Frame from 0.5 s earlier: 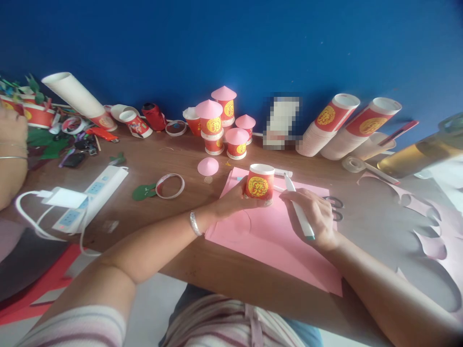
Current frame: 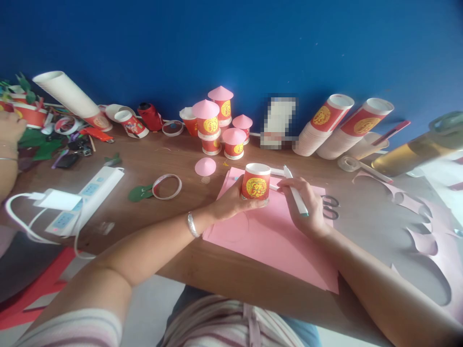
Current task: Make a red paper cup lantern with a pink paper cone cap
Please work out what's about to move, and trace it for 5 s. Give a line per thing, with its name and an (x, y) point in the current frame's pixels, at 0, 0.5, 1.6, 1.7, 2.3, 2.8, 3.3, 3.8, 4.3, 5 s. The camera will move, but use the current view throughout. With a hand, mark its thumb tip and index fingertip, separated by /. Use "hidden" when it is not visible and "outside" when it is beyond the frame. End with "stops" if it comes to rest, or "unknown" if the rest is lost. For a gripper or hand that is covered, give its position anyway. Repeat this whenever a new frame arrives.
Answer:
red paper cup with yellow emblem: (256, 182) (260, 186) (256, 197) stops
white glue pen with teal end: (297, 196) (288, 199) (296, 197) (299, 193) (300, 184) (290, 182) (285, 181) (280, 180) (282, 180) (275, 174)
small blue pen cap: hidden hidden hidden hidden hidden (248, 170) (256, 173) (259, 176) (265, 176) (267, 172)
left hand: (269, 202)/(265, 180) (273, 208)/(271, 189) (242, 165)/(242, 162) (245, 169)/(242, 162) (236, 183)/(242, 179) (244, 173)/(244, 171) (255, 175)/(252, 172) (256, 180)/(254, 177) (260, 177)/(256, 173) (252, 173)/(252, 172)
right hand: (285, 190)/(281, 186) (274, 192)/(276, 188) (284, 186)/(279, 182) (286, 184)/(284, 183) (290, 181)/(285, 178) (286, 182)/(281, 181) (284, 182)/(278, 179) (282, 182)/(276, 182) (283, 180)/(276, 179) (287, 179)/(281, 176)

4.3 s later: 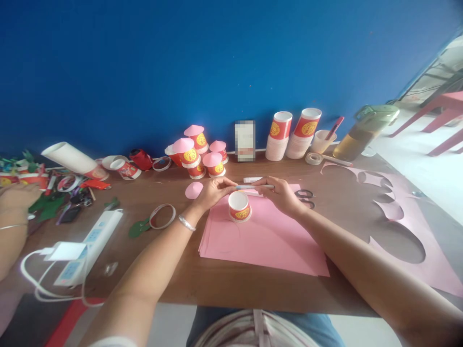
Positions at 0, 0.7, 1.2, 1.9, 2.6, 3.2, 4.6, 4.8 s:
small white glue bottle: (252, 179) (252, 179) (252, 179) (237, 180) (244, 183) (242, 182) (252, 175) (251, 174)
small white glue bottle cap: (245, 180) (245, 180) (245, 180) (222, 176) (228, 179) (225, 182) hidden hidden
left hand: (238, 188)/(236, 186) (233, 187)/(234, 186) (229, 183)/(230, 182) (225, 176)/(234, 174) (236, 180)/(237, 177) (238, 187)/(234, 177) (227, 196)/(232, 193) (230, 193)/(235, 191)
right hand: (255, 186)/(251, 187) (265, 184)/(260, 183) (258, 173)/(257, 174) (247, 186)/(241, 183) (245, 188)/(244, 181) (248, 183)/(243, 186) (259, 169)/(258, 172) (259, 169)/(258, 171)

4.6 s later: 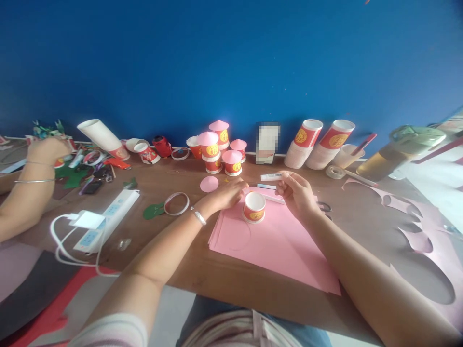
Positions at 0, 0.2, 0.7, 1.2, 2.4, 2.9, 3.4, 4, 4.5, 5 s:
small white glue bottle: (271, 177) (271, 177) (272, 177) (275, 175) (279, 191) (280, 195) (284, 199) (279, 208) (273, 215) (268, 223)
left hand: (241, 194)/(246, 193) (245, 192)/(250, 191) (249, 184)/(255, 183) (249, 221)/(257, 188) (261, 212)/(255, 196) (263, 213)/(256, 195) (264, 212)/(257, 197) (264, 212)/(256, 195) (262, 213)/(256, 196) (261, 215)/(255, 196)
right hand: (283, 172)/(279, 175) (283, 172)/(279, 175) (284, 173)/(281, 177) (283, 173)/(284, 176) (267, 192)/(273, 193) (269, 196)/(274, 196) (271, 199)/(275, 197) (266, 206)/(271, 204) (261, 213)/(263, 210) (258, 219)/(260, 216)

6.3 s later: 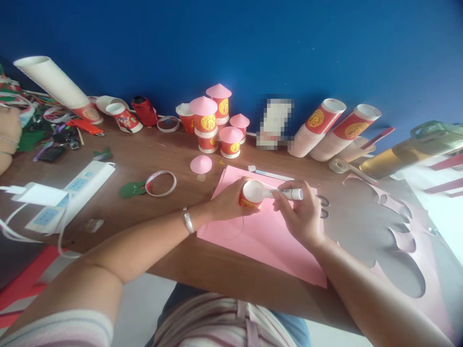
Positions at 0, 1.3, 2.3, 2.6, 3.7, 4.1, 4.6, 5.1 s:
small white glue bottle: (288, 195) (292, 184) (287, 186) (289, 188) (287, 184) (288, 180) (273, 171) (268, 172)
left hand: (259, 209)/(259, 189) (259, 210)/(257, 186) (260, 213)/(258, 185) (261, 215)/(262, 187) (260, 217)/(262, 193) (261, 215)/(261, 196) (262, 215)/(261, 201) (262, 216)/(263, 202)
right hand: (275, 191)/(281, 191) (279, 182)/(285, 186) (275, 184)/(282, 185) (276, 184)/(283, 186) (272, 182)/(281, 185) (271, 177)/(281, 182) (259, 173)/(270, 176) (253, 176)/(262, 175)

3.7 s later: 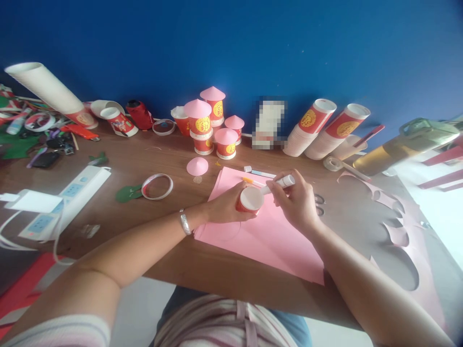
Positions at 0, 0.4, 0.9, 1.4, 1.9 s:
small white glue bottle: (281, 183) (282, 179) (267, 171) (263, 172) (266, 169)
left hand: (256, 216)/(257, 193) (257, 215)/(257, 196) (258, 214)/(256, 201) stops
right hand: (266, 181)/(276, 185) (265, 177)/(275, 182) (253, 173)/(265, 176) (248, 176)/(257, 175) (248, 174)/(258, 173)

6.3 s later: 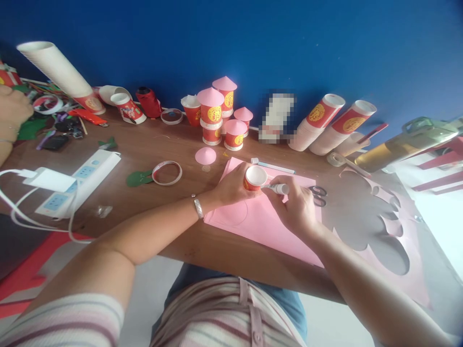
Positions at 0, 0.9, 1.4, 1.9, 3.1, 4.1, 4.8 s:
small white glue bottle: (279, 189) (290, 177) (293, 173) (293, 174) (293, 178) (292, 185) (298, 168)
right hand: (265, 189)/(272, 187) (294, 169)/(290, 180) (292, 166)/(291, 176) (285, 167)/(288, 176) (284, 173)/(289, 181) (280, 183)/(286, 183) (287, 160)/(294, 171)

